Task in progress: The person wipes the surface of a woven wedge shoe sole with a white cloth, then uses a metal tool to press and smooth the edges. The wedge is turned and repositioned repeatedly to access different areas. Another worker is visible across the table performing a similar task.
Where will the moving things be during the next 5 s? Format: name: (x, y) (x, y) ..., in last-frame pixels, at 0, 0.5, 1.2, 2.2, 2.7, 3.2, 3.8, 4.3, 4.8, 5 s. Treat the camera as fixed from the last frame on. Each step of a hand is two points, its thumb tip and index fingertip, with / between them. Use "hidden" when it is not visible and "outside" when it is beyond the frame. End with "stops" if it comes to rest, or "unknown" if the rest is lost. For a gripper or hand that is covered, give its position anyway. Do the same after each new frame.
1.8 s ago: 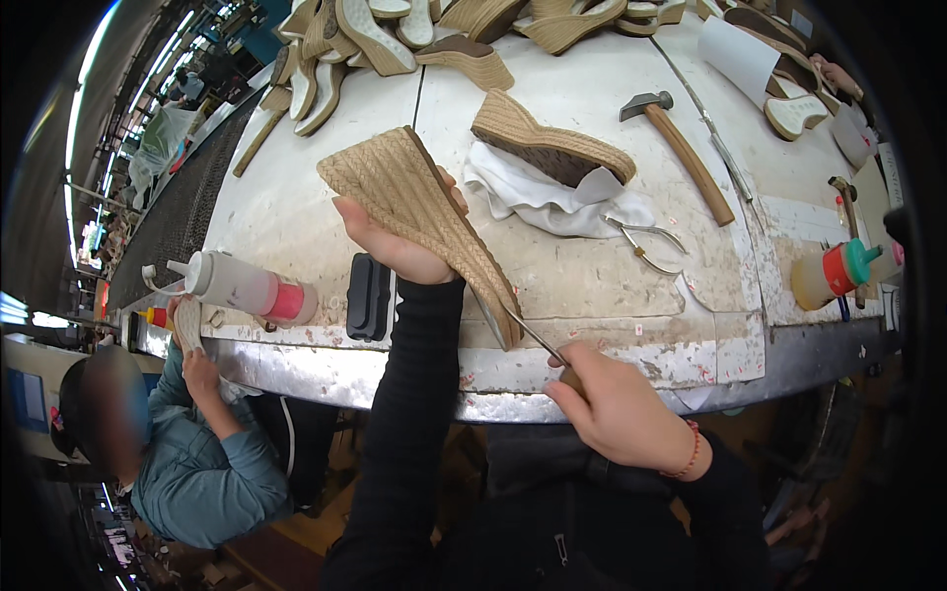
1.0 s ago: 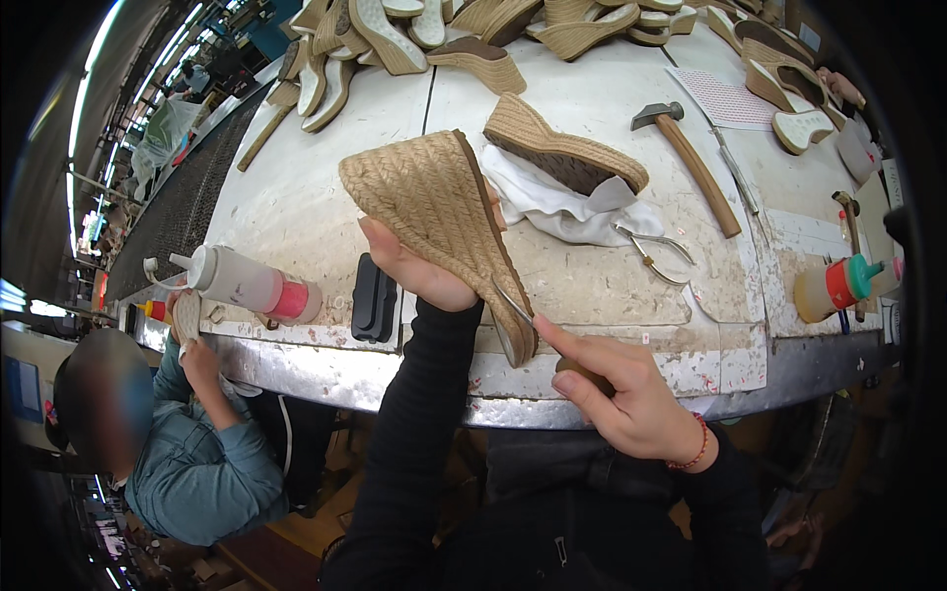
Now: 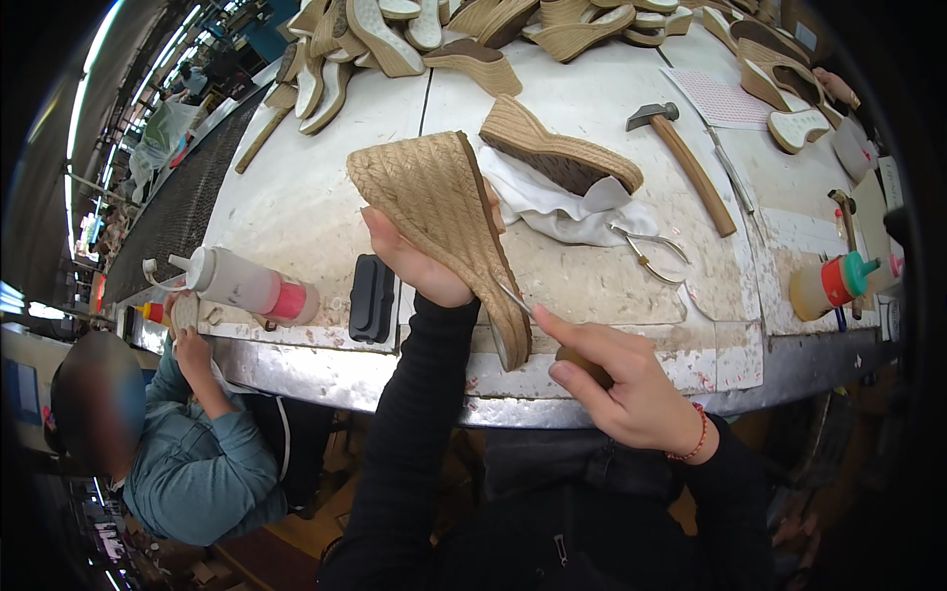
woven jute wedge sole: (445, 230) (448, 233) (456, 231) (468, 235) (473, 235) (481, 238) (491, 238) (505, 245) (522, 245) (529, 253)
awl with wooden handle: (568, 353) (566, 350) (576, 356) (573, 333) (571, 340) (556, 314) (568, 305) (562, 298) (691, 218) (676, 207)
left hand: (336, 222)/(443, 154) (339, 224)/(445, 156) (351, 216)/(448, 155) (370, 207)/(473, 163) (377, 193)/(485, 167) (392, 189)/(499, 176) (411, 177)/(507, 173) (428, 181)/(521, 188) (449, 175)/(550, 188) (464, 178)/(566, 197)
right hand: (563, 374)/(543, 310) (553, 370)/(532, 311) (563, 383)/(541, 322) (563, 359)/(536, 304) (561, 358)/(544, 288) (546, 339)/(522, 281) (556, 325)/(534, 265) (555, 322)/(534, 267) (674, 209)/(659, 155) (660, 178)/(660, 146)

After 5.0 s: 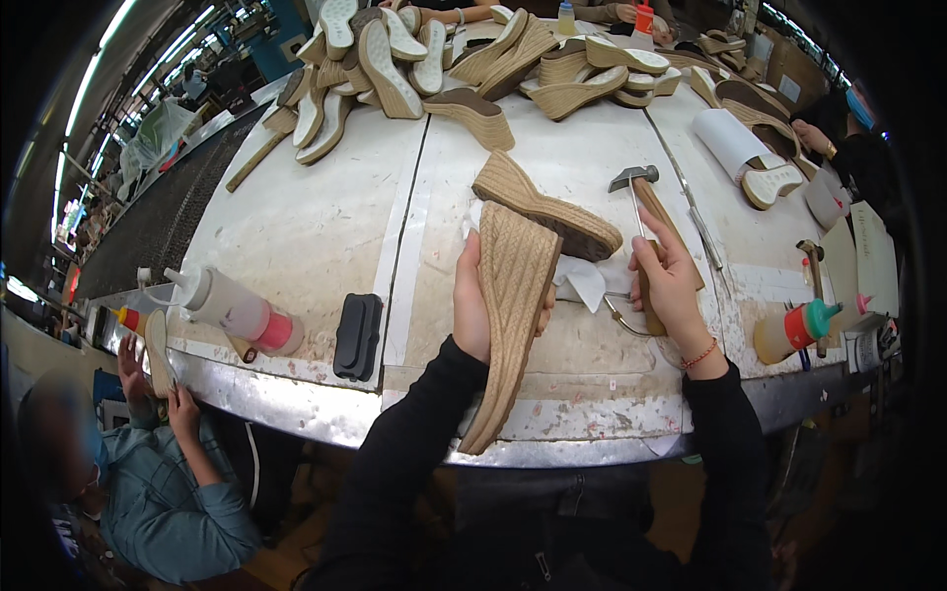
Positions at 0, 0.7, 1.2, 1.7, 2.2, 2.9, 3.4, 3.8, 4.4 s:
woven jute wedge sole: (512, 304) (529, 316) (507, 301) (484, 296) (457, 287) (464, 286) (456, 356) (496, 349) (501, 349)
left hand: (460, 231)/(551, 255) (478, 251)/(563, 266) (445, 240)/(541, 250) (411, 235)/(507, 240) (371, 241)/(475, 224) (373, 246)/(468, 220) (384, 468)/(381, 306) (463, 337)/(435, 300) (467, 260)/(458, 216)
right hand: (637, 239)/(639, 208) (629, 252)/(635, 213) (629, 253)/(635, 212) (629, 256)/(635, 215) (630, 258)/(637, 217) (642, 264)/(646, 223) (560, 316)/(541, 289) (572, 232)/(552, 215) (726, 269)/(730, 255)

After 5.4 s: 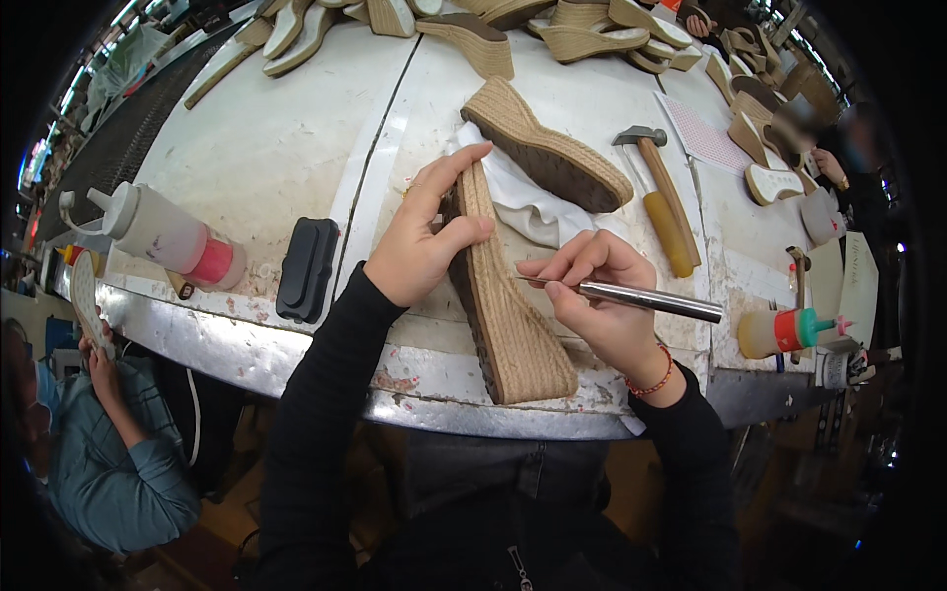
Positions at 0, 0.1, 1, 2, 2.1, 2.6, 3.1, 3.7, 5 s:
slim silver metal knife tool: (621, 294) (618, 303) (622, 294) (611, 286) (610, 290) (613, 273) (609, 271) (638, 248) (611, 259)
left hand: (484, 224)/(488, 160) (487, 225)/(494, 166) (492, 271)/(502, 190) (494, 277)/(501, 190) (494, 277)/(499, 191) (484, 272)/(499, 190) stops
right hand: (550, 286)/(571, 285) (544, 292)/(566, 290) (549, 284)/(567, 279) (540, 283)/(563, 277) (538, 284)/(560, 278) (548, 270)/(568, 263) (543, 276)/(564, 266) (559, 250)/(583, 234) (534, 271)/(549, 250)

